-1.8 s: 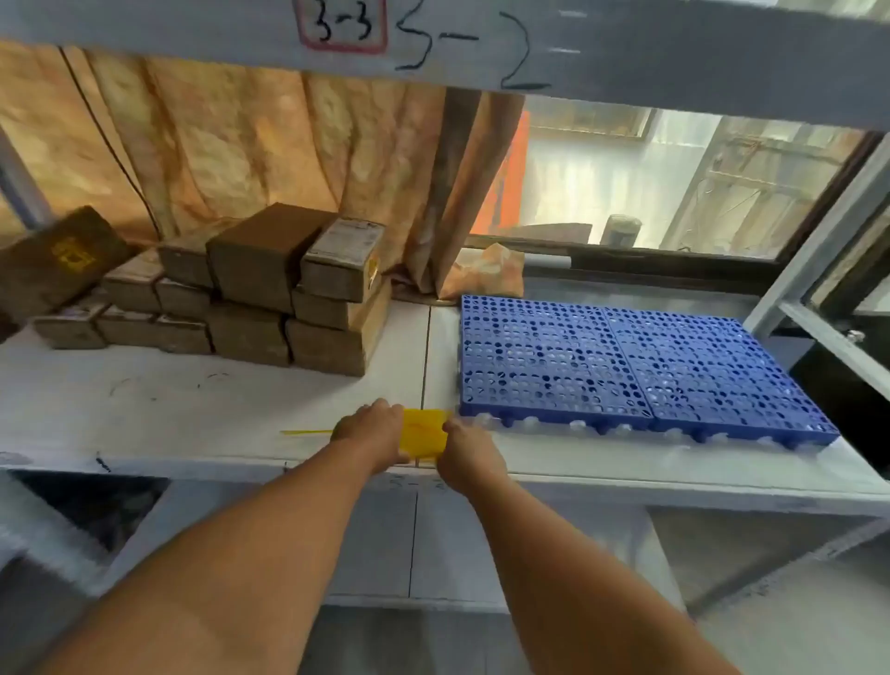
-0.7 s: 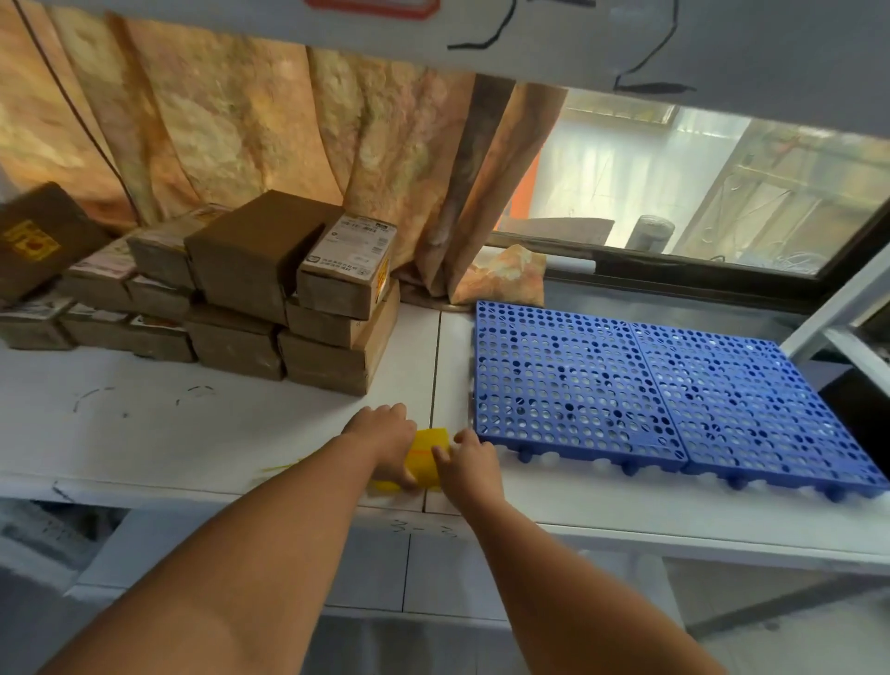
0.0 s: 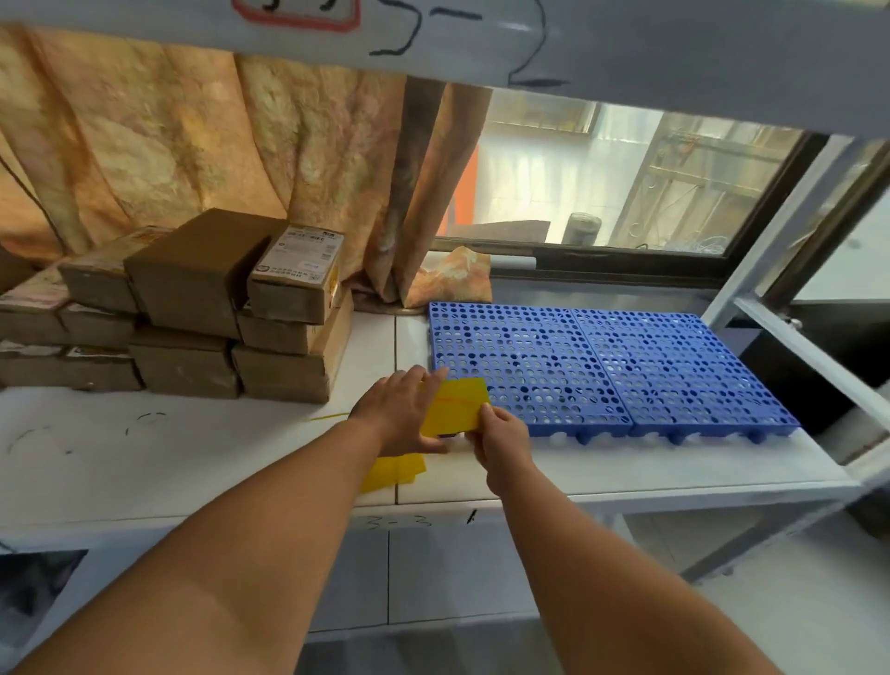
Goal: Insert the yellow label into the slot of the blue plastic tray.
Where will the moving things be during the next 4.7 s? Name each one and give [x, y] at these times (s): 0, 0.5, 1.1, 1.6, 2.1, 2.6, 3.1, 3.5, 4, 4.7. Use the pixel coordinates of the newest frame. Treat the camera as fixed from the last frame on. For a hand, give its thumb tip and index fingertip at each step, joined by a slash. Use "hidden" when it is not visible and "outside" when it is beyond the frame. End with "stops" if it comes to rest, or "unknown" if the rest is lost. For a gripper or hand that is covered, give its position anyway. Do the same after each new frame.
yellow plastic label tag marked 1: [455, 406] [623, 386] [749, 404] stops
yellow plastic label tag marked 2: [394, 470] [394, 470] [394, 470] [394, 470] [394, 470] [394, 470] [394, 470] [372, 457] [373, 459] [390, 434]
left hand: [452, 443]/[447, 364] [561, 368]/[546, 378] [674, 381]/[664, 394] [693, 387]/[676, 391] [677, 396]/[672, 396] [662, 367]/[649, 364] [477, 418]/[476, 405] [327, 474]/[313, 457] [290, 462]/[302, 463] [307, 431]/[299, 439]
right hand: [484, 407]/[468, 414] [663, 392]/[652, 403] [795, 414]/[780, 417] [789, 409]/[776, 407] [795, 414]/[783, 408] [701, 358]/[683, 362] [523, 380]/[508, 386] [414, 456]/[402, 446] [422, 452]/[419, 438] [434, 423]/[426, 428]

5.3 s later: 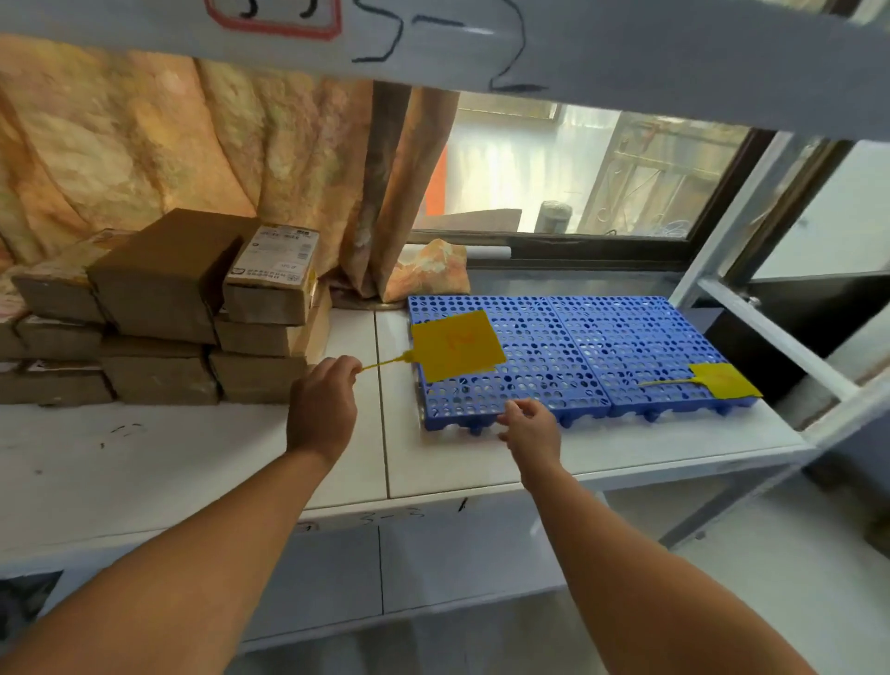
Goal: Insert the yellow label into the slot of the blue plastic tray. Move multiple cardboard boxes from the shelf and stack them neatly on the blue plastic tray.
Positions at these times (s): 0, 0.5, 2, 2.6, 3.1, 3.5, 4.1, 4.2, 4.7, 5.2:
yellow plastic label tag marked 2: [456, 347] [548, 364] [564, 390] [565, 389] [562, 389] [571, 388] stops
small cardboard box with white label and yellow side sticker: [273, 274] [273, 274] [273, 274] [273, 274] [273, 274] [273, 274] [273, 274] [279, 275] [308, 267] [386, 303]
left hand: [348, 370]/[356, 370] [458, 375]/[466, 379] [488, 386]/[491, 386] [519, 415]/[523, 405] [514, 396]/[512, 372] [425, 369]/[425, 358] [198, 306]/[190, 293] [203, 309]/[195, 289] [255, 280]/[264, 293] [369, 335]/[361, 339]
right hand: [508, 401]/[500, 412] [580, 361]/[574, 363] [588, 387]/[581, 391] [573, 392]/[589, 385] [565, 370]/[577, 366] [472, 361]/[462, 359] [292, 271]/[305, 303] [294, 263]/[309, 297] [316, 294]/[315, 298] [405, 342]/[398, 340]

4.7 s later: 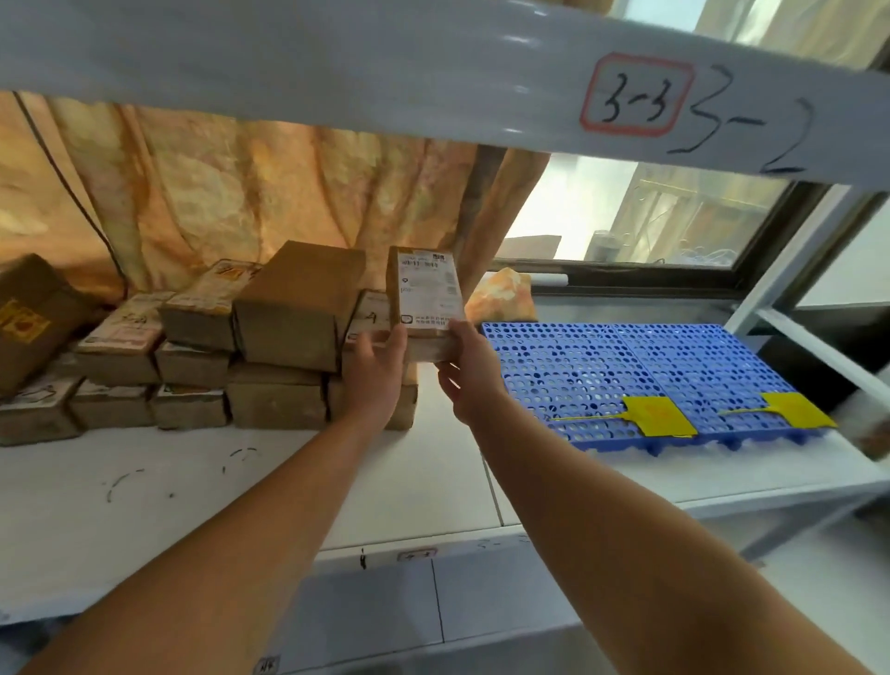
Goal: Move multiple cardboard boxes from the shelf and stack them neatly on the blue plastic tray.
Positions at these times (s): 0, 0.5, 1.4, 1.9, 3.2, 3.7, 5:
small cardboard box with white label and yellow side sticker: [426, 299] [498, 334] [718, 360] [751, 353] [724, 333] stops
left hand: [408, 316]/[396, 326] [502, 368]/[482, 370] [768, 400]/[739, 395] [790, 378]/[762, 379] [732, 374]/[715, 357] [780, 352]/[759, 346] [689, 363]/[671, 343]
right hand: [448, 327]/[443, 331] [532, 374]/[525, 372] [742, 412]/[783, 364] [768, 384]/[795, 361] [755, 355]/[752, 332] [770, 349]/[750, 328] [711, 347]/[685, 342]

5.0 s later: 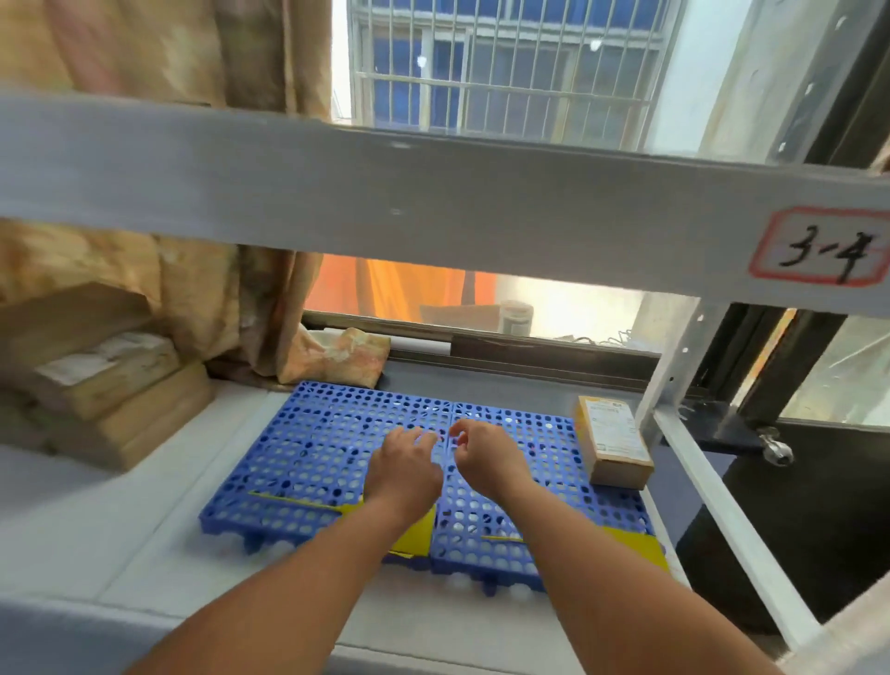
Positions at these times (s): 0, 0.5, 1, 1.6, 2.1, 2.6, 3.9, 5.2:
small cardboard box marked 4-4: [107, 372] [107, 372] [107, 372] [130, 373] [127, 368] [173, 403] [480, 467] [540, 439]
left hand: [432, 457]/[434, 429] [96, 500]/[113, 475] outside [45, 363]/[48, 378] [52, 378]/[56, 382] [102, 419]/[126, 410] [453, 486]/[446, 473] [531, 445]/[522, 450]
right hand: [464, 440]/[449, 430] [179, 493]/[164, 482] [100, 426]/[112, 401] [102, 362]/[154, 339] [84, 381]/[112, 366] [134, 422]/[147, 416] [495, 490]/[488, 494] [631, 478]/[612, 462]

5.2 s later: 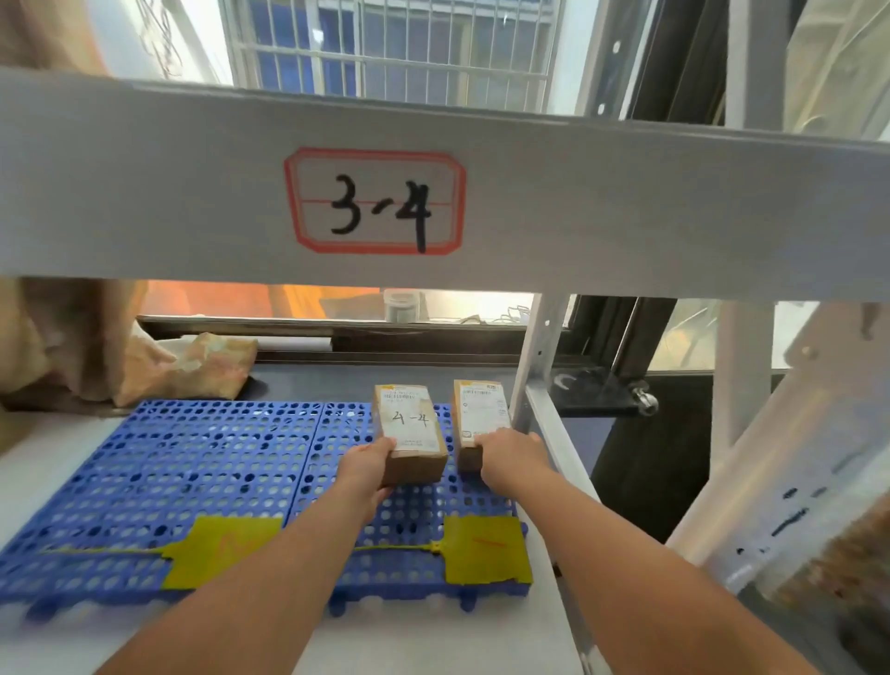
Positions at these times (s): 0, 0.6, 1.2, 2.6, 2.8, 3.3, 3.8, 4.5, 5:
small cardboard box marked 4-4: [409, 431] [430, 420] [430, 418] [425, 414] stops
left hand: [392, 441]/[387, 447] [431, 430]/[423, 421] [404, 448]/[422, 422] [377, 450]/[378, 417] [285, 460]/[293, 433] [249, 505]/[272, 470] [361, 458]/[371, 431] [414, 429]/[410, 422] [431, 426]/[409, 417]
right hand: [493, 461]/[480, 446] [495, 451]/[489, 441] [495, 442]/[488, 436] [384, 434]/[387, 421] [331, 461]/[339, 444] [315, 510]/[329, 469] [417, 464]/[427, 412] [441, 459]/[432, 422] [441, 451]/[434, 435]

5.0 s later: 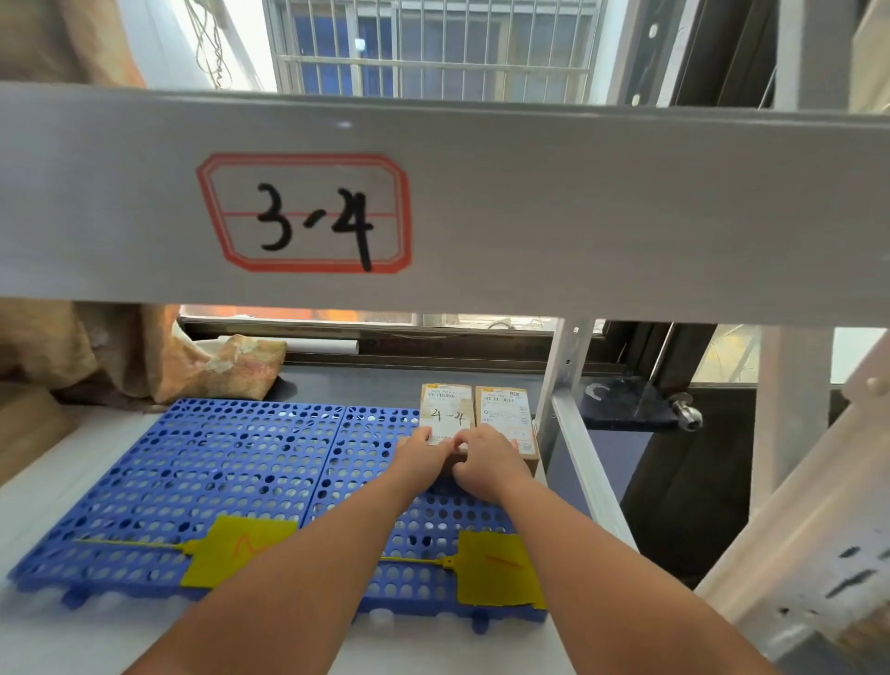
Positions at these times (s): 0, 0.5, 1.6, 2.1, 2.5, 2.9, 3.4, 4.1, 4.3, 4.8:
small cardboard box marked 4-4: [446, 419] [445, 421] hidden hidden hidden hidden hidden hidden [89, 423] [89, 423]
left hand: [449, 436]/[428, 425] [455, 439]/[430, 421] outside outside outside outside outside outside outside outside
right hand: [457, 463]/[452, 446] [451, 451]/[447, 432] outside outside outside outside outside outside outside outside

